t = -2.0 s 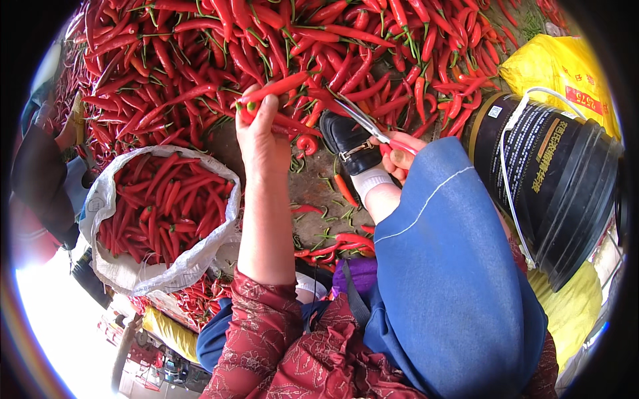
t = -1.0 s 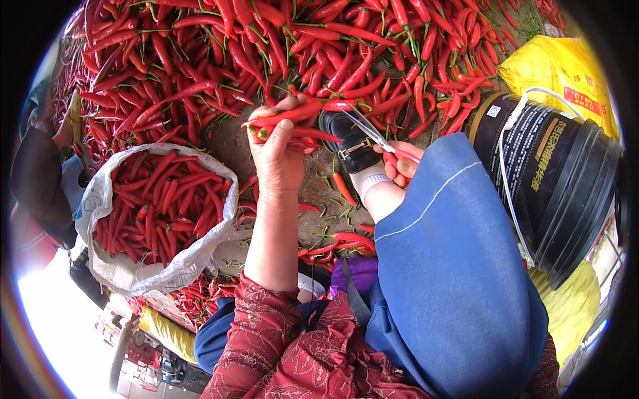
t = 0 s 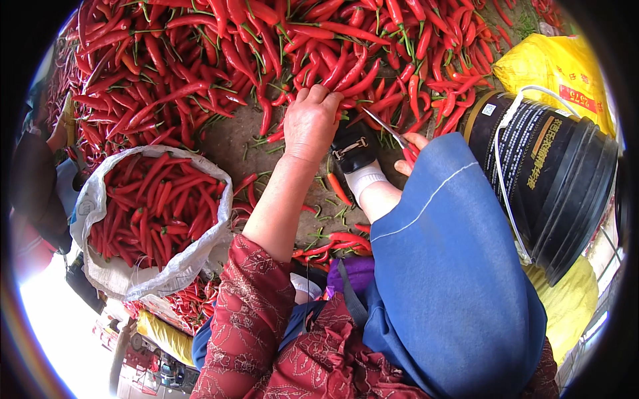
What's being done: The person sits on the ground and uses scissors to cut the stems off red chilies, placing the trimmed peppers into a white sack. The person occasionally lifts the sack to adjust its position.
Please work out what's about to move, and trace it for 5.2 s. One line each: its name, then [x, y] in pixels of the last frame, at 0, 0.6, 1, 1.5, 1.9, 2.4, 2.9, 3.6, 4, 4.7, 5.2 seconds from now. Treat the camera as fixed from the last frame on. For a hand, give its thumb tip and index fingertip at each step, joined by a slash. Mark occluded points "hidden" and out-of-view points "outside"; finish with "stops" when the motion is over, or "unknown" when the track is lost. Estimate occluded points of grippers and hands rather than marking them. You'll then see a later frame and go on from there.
red-handled scissors: [398, 138] [395, 134] [401, 121] [412, 116] [363, 142] [365, 131] [368, 134] [367, 122] [370, 121] [375, 121] [383, 122]
bunch of red chilies: [319, 120] [319, 121] [334, 69] [328, 58] [260, 128] [271, 124] [266, 122] [204, 160] [159, 191] hidden hidden
left hand: [330, 117]/[338, 96] [332, 118]/[335, 104] [346, 74]/[331, 51] [336, 65]/[317, 45] [236, 126]/[235, 110] [241, 123]/[249, 110] [235, 120]/[239, 113] [203, 147]/[185, 144] [178, 221]/[154, 198] [271, 123]/[264, 113] [299, 104]/[300, 86]
right hand: [410, 158]/[402, 151] [399, 137]/[390, 136] [407, 128]/[397, 131] [416, 124]/[403, 122] [367, 147]/[350, 143] [369, 151]/[354, 150] [367, 145]/[357, 139] [364, 145]/[361, 120] [367, 138]/[364, 119] [369, 139]/[365, 115] [377, 139]/[375, 116]

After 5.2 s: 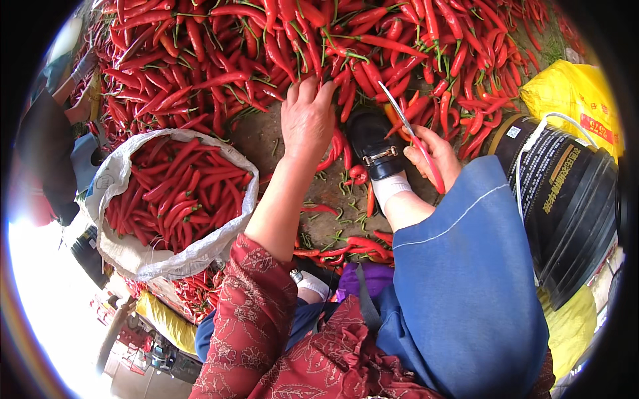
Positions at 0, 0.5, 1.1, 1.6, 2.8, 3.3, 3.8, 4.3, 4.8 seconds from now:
red-handled scissors: [411, 134] [433, 122] [432, 121] [430, 120] [399, 134] [431, 122] [429, 127] [408, 136] [393, 139]
bunch of red chilies: hidden hidden hidden [348, 75] [361, 130] [358, 111] [355, 95] [294, 109] [319, 108]
left hand: [332, 107]/[335, 90] [335, 109]/[338, 100] [372, 82]/[358, 60] [351, 93]/[348, 76] [366, 145]/[368, 129] [362, 77]/[359, 61] [349, 112]/[346, 88] [313, 94]/[307, 90] [344, 108]/[329, 92]
right hand: [405, 149]/[404, 127] [426, 139]/[424, 124] [424, 136]/[425, 118] [422, 138]/[421, 120] [400, 150]/[394, 137] [428, 132]/[421, 122] [423, 141]/[418, 131] [419, 151]/[408, 142] [399, 160]/[385, 155]

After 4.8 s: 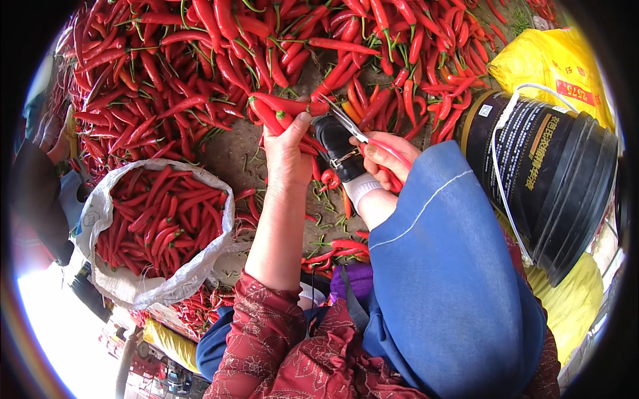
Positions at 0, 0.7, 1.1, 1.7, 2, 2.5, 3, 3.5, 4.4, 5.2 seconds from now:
red-handled scissors: [361, 137] [404, 127] [406, 126] [378, 142] [376, 137] [376, 129] [411, 119] [409, 117] [394, 157] [449, 111]
bunch of red chilies: [282, 116] [328, 60] [348, 66] [280, 98] [286, 103] [295, 90] [338, 60] [335, 42] [359, 162] [285, 154]
left hand: [307, 113]/[291, 98] [331, 77]/[316, 54] [343, 76]/[336, 58] [289, 88]/[273, 77] [292, 96]/[277, 82] [312, 90]/[300, 66] [346, 49]/[333, 43] [355, 31]/[339, 27] [341, 168]/[350, 151] [303, 160]/[298, 125]
right hand: [369, 158]/[357, 154] [414, 135]/[400, 131] [414, 135]/[400, 134] [394, 147]/[373, 147] [390, 144]/[370, 144] [383, 140]/[371, 139] [407, 128]/[396, 126] [412, 127]/[399, 126] [398, 171]/[397, 163] [437, 134]/[439, 111]

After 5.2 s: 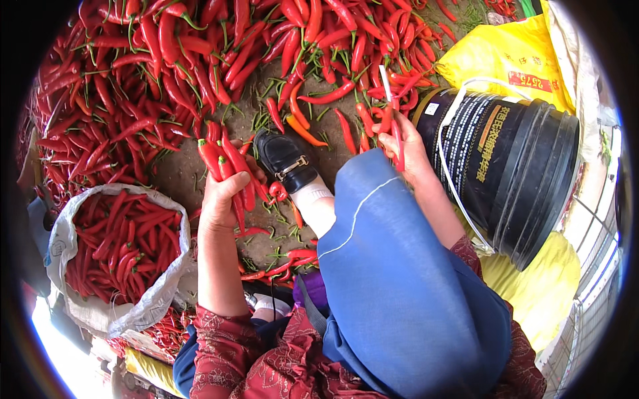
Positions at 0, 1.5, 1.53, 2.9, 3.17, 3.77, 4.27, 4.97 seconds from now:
red-handled scissors: [392, 113] [304, 103] [304, 102] [332, 125] [340, 124] [347, 127] [351, 121] hidden
white woven sack: [122, 257] [122, 257] [122, 257] [122, 257] [122, 257] [122, 257] [122, 257] [105, 271]
bunch of red chilies: [229, 172] [237, 164] [235, 165] [95, 249] [94, 256] hidden hidden hidden
left hand: [245, 176]/[240, 142] [261, 177]/[256, 160] [259, 177]/[255, 159] [97, 246]/[85, 233] [95, 262]/[82, 247] [118, 240]/[110, 232] [208, 189]/[207, 180] [95, 326]/[92, 321]
right hand: [380, 137]/[383, 114] [327, 107]/[313, 96] [326, 106]/[314, 95] [330, 140]/[331, 114] [335, 139]/[336, 115] [338, 141]/[341, 118] [351, 141]/[353, 114] [174, 152]/[176, 140]

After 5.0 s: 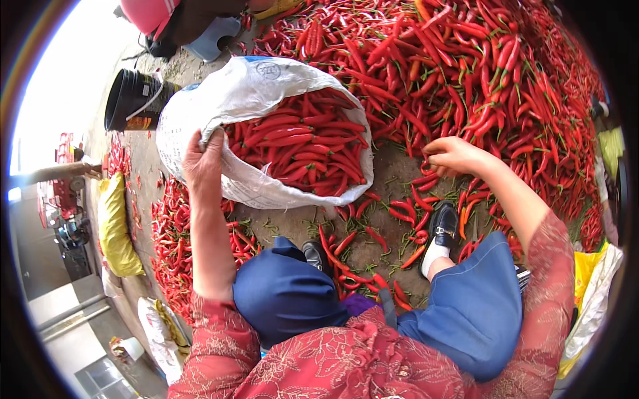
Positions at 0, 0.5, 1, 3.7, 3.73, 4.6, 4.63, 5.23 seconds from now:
white woven sack: [265, 132] [253, 135] [257, 148] [114, 280] [121, 283] [194, 304] [185, 297] hidden
left hand: [212, 135]/[211, 130] [220, 160]/[220, 148] [241, 203]/[239, 189] [106, 354]/[118, 354] [116, 365]/[130, 367] outside outside/[158, 395] unknown
right hand: [428, 162]/[421, 155] [362, 155]/[368, 153] [356, 163]/[356, 162] outside/[141, 360] unknown

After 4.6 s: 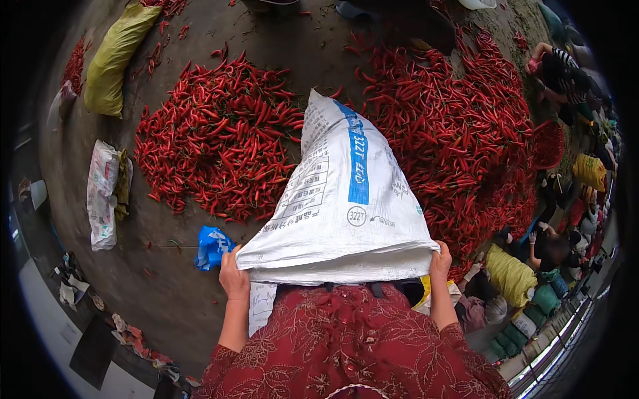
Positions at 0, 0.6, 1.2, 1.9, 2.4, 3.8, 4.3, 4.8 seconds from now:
white woven sack: [342, 196] [372, 215] [356, 173] [363, 188] [406, 175] [414, 230] [428, 259] [391, 247]
left hand: [244, 256]/[242, 248] [241, 230]/[254, 251] [219, 148]/[224, 153] [257, 179]/[266, 196] outside/[324, 14] [256, 240]/[262, 265] [343, 287]/[336, 307] [238, 248]/[241, 266]
right hand: [435, 250]/[434, 242] [455, 230]/[446, 228] [446, 217]/[443, 210] [424, 232]/[418, 229] [488, 216]/[484, 218] [391, 241]/[385, 244] [452, 290]/[446, 294] [450, 293]/[446, 294]

